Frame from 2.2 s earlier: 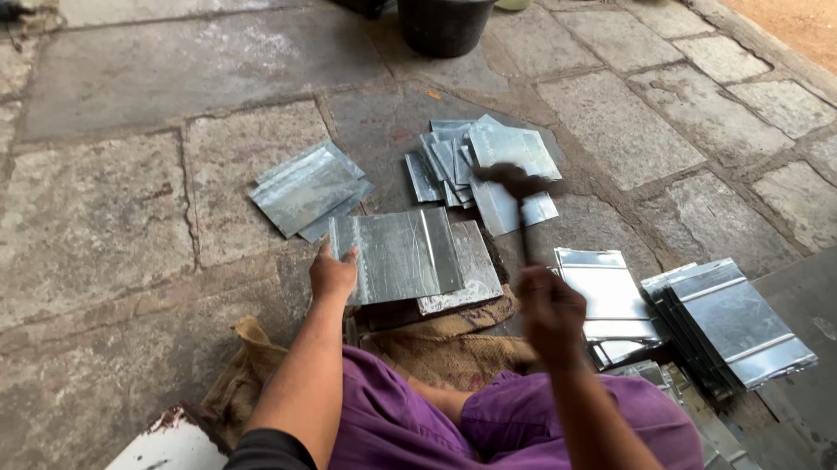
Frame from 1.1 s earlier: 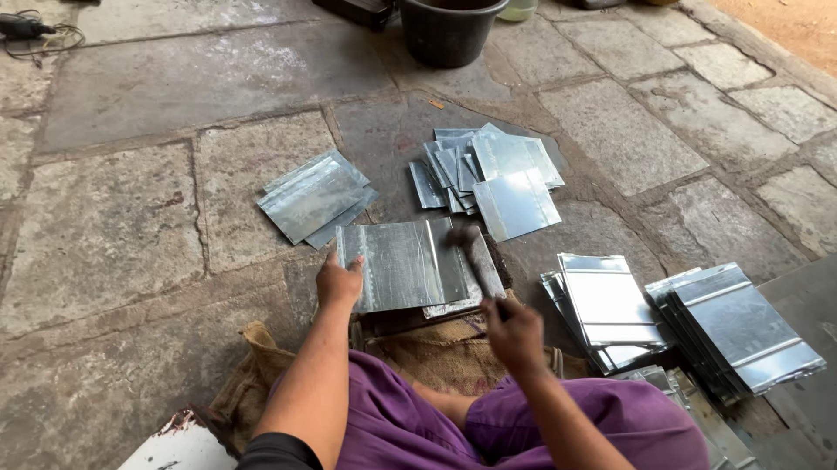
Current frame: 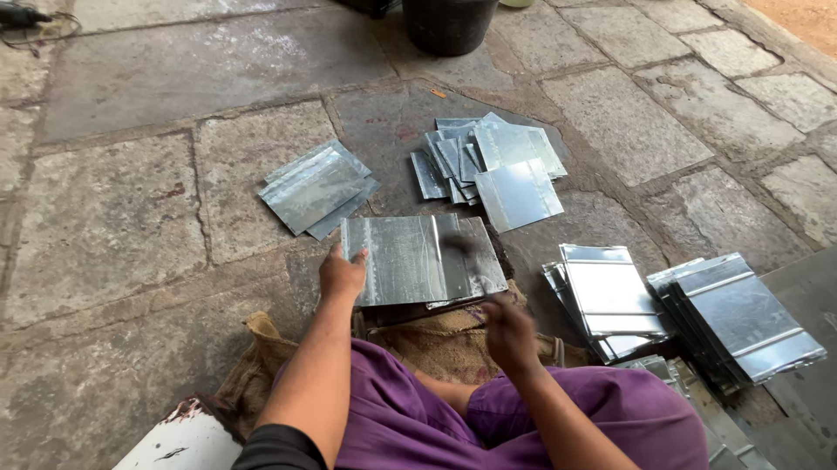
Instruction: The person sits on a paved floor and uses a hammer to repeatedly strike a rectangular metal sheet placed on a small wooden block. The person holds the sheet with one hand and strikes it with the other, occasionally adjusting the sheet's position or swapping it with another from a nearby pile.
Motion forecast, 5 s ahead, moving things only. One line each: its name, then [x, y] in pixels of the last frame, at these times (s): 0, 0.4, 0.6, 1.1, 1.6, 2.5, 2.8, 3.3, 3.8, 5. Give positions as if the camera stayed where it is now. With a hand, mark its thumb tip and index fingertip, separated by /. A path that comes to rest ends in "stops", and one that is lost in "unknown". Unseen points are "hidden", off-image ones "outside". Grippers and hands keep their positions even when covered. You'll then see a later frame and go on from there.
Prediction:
hammer: [473, 268] [704, 261] [485, 274] [695, 311] [646, 214] [466, 277] [605, 181] [499, 219] [477, 260] [472, 270]
rectangular metal sheet: [404, 261] [408, 267] [408, 267] [410, 272] [410, 270] [409, 270] [410, 272] stops
left hand: [364, 251]/[337, 246] [368, 255]/[339, 245] [370, 254]/[340, 245] [375, 260]/[339, 250] [375, 258]/[339, 247] [374, 260]/[340, 243] stops
right hand: [488, 305]/[484, 306] [580, 288]/[568, 281] [504, 314]/[494, 307] [580, 312]/[580, 285] [584, 279]/[586, 268] [482, 313]/[479, 314] [585, 252]/[571, 251] [513, 270]/[509, 267] [489, 296]/[487, 304] [496, 293]/[492, 297]

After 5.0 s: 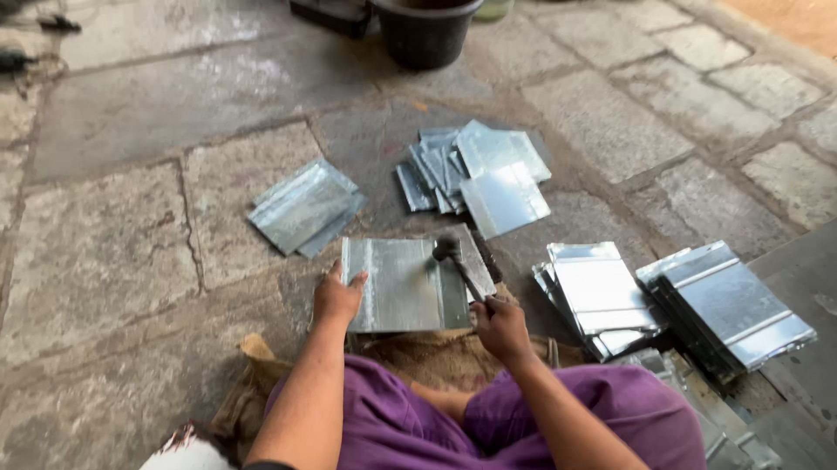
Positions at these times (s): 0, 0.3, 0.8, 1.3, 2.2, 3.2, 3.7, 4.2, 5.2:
hammer: [462, 272] [594, 172] [508, 197] [470, 245] [537, 178] [494, 251] [535, 339] [522, 344] [560, 276]
rectangular metal sheet: [405, 283] [406, 284] [403, 284] [402, 285] [404, 285] [402, 289] [395, 246] [425, 271] [395, 263]
left hand: [367, 273]/[335, 259] [366, 272]/[336, 258] [364, 272]/[333, 258] [365, 272]/[335, 256] [366, 272]/[336, 259] [360, 276]/[341, 271] [346, 249]/[348, 250] [356, 272]/[340, 258] [367, 260]/[319, 272]
right hand: [487, 294]/[483, 297] [564, 249]/[558, 246] [518, 248]/[510, 250] [481, 284]/[478, 293] [528, 241]/[528, 237] [497, 274]/[493, 285] [553, 288]/[530, 313] [507, 305]/[514, 321] [560, 301]/[534, 304]

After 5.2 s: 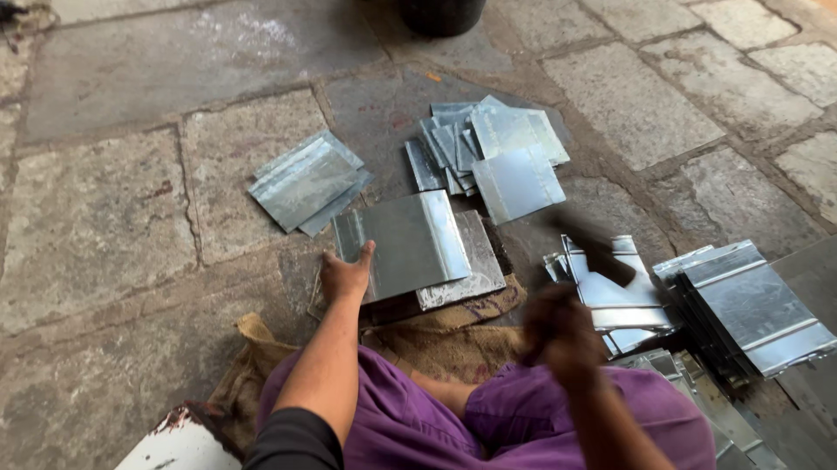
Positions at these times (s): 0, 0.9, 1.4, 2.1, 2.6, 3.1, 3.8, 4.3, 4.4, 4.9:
hammer: [578, 272] [467, 286] [487, 287] [466, 289] [710, 409] [776, 343] [770, 390] [696, 260] [773, 361] [631, 227]
rectangular metal sheet: [402, 247] [402, 242] [402, 242] [400, 250] [407, 251] [405, 253] [406, 254] [408, 256] stops
left hand: [373, 243]/[324, 254] [374, 240]/[330, 245] [373, 242]/[333, 249] [371, 242]/[328, 246] [377, 242]/[332, 244] [377, 240]/[330, 238] [383, 245]/[329, 238] [384, 247]/[331, 233] stops
right hand: [577, 298]/[548, 299] [483, 298]/[484, 325] [491, 302]/[491, 322] [494, 301]/[486, 316] [664, 401]/[610, 359] [683, 335]/[642, 341] [704, 360]/[640, 326] [646, 305]/[618, 293] [701, 361]/[652, 316] [578, 270]/[542, 282]

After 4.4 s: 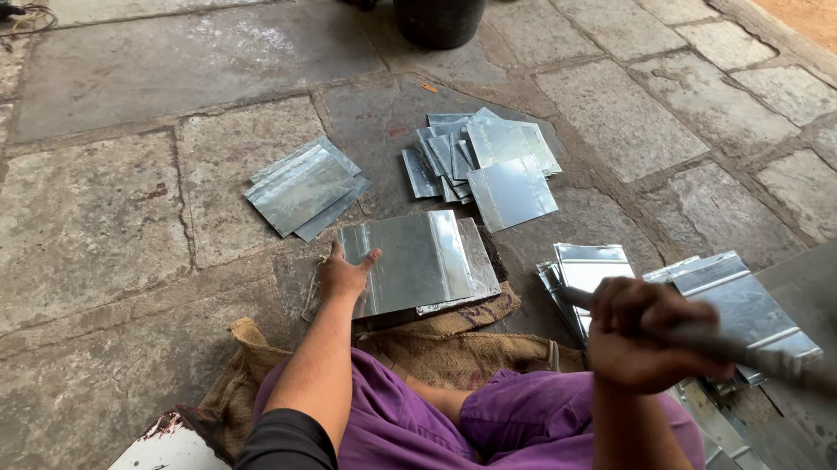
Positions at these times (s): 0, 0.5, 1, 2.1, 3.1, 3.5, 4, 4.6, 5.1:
hammer: [758, 359] [623, 233] [497, 249] [473, 282] [627, 237] [500, 244] [471, 278] [468, 279] [620, 291]
rectangular metal sheet: [404, 264] [409, 266] [405, 266] [412, 272] [409, 273] [410, 274] [412, 274] stops
left hand: [381, 251]/[328, 237] [385, 254]/[330, 234] [379, 253]/[329, 241] [386, 259]/[334, 250] [377, 260]/[332, 254] [376, 259]/[331, 250] [377, 260]/[335, 256] stops
right hand: [691, 360]/[644, 318] [573, 274]/[538, 286] [518, 285]/[500, 302] [503, 299]/[493, 303] [601, 290]/[583, 264] [513, 289]/[505, 299] [495, 305]/[489, 307] [496, 301]/[488, 308] [560, 300]/[541, 300]

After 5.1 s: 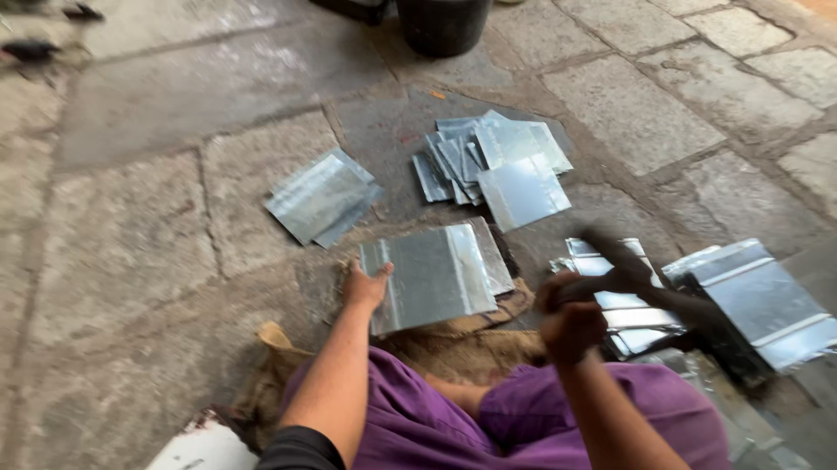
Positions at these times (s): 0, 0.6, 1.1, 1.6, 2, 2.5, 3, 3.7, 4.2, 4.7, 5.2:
hammer: [621, 279] [606, 255] [612, 220] [519, 208] [477, 267] [542, 239] [606, 186] [523, 217] [536, 200] [532, 205] [519, 215]
right hand: [562, 291]/[544, 292] [560, 278]/[541, 277] [598, 281]/[572, 258] [539, 251]/[526, 271] [501, 284]/[501, 294] [525, 273]/[516, 280] [579, 248]/[562, 235] [519, 252]/[510, 258] [536, 249]/[524, 254] [541, 258]/[531, 256] [533, 263]/[522, 267]

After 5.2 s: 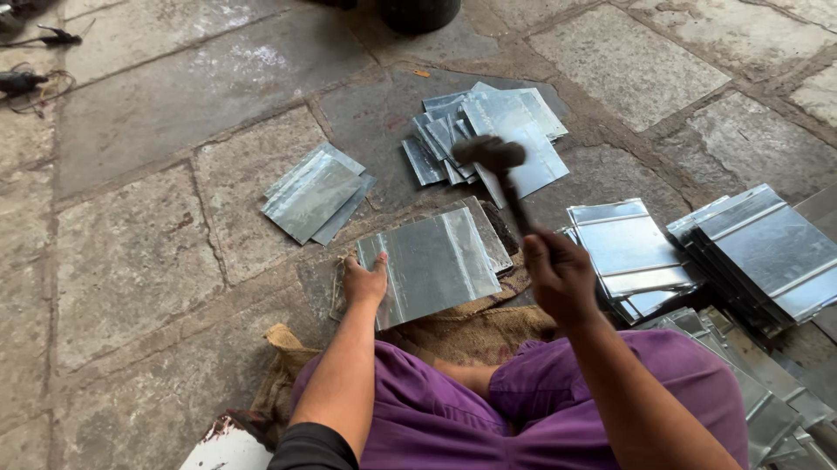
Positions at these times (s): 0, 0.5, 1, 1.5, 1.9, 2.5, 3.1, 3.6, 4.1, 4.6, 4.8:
hammer: [509, 193] [505, 204] [486, 221] [476, 234] [477, 247] [485, 277] [501, 247] [497, 248] [503, 247] [501, 266] [506, 237]
rectangular metal sheet: [428, 266] [423, 264] [420, 263] [419, 260] [419, 258] [417, 258] [402, 255] [401, 257] [401, 253] [404, 258] [410, 264]
left hand: [385, 254]/[353, 258] [378, 252]/[346, 257] [372, 251]/[344, 259] [369, 248]/[345, 258] [367, 248]/[341, 257] [363, 248]/[342, 258] [351, 244]/[331, 256] [350, 248]/[330, 259] [351, 249]/[330, 258] [352, 251]/[330, 256] [359, 248]/[338, 252]
right hand: [528, 241]/[518, 246] [525, 253]/[516, 259] [512, 258]/[508, 264] [497, 262]/[495, 267] [498, 274]/[497, 276] [513, 293]/[512, 296] [522, 285]/[521, 287] [514, 278]/[516, 278] [519, 282]/[519, 290] [518, 287]/[527, 291] [528, 268]/[526, 282]

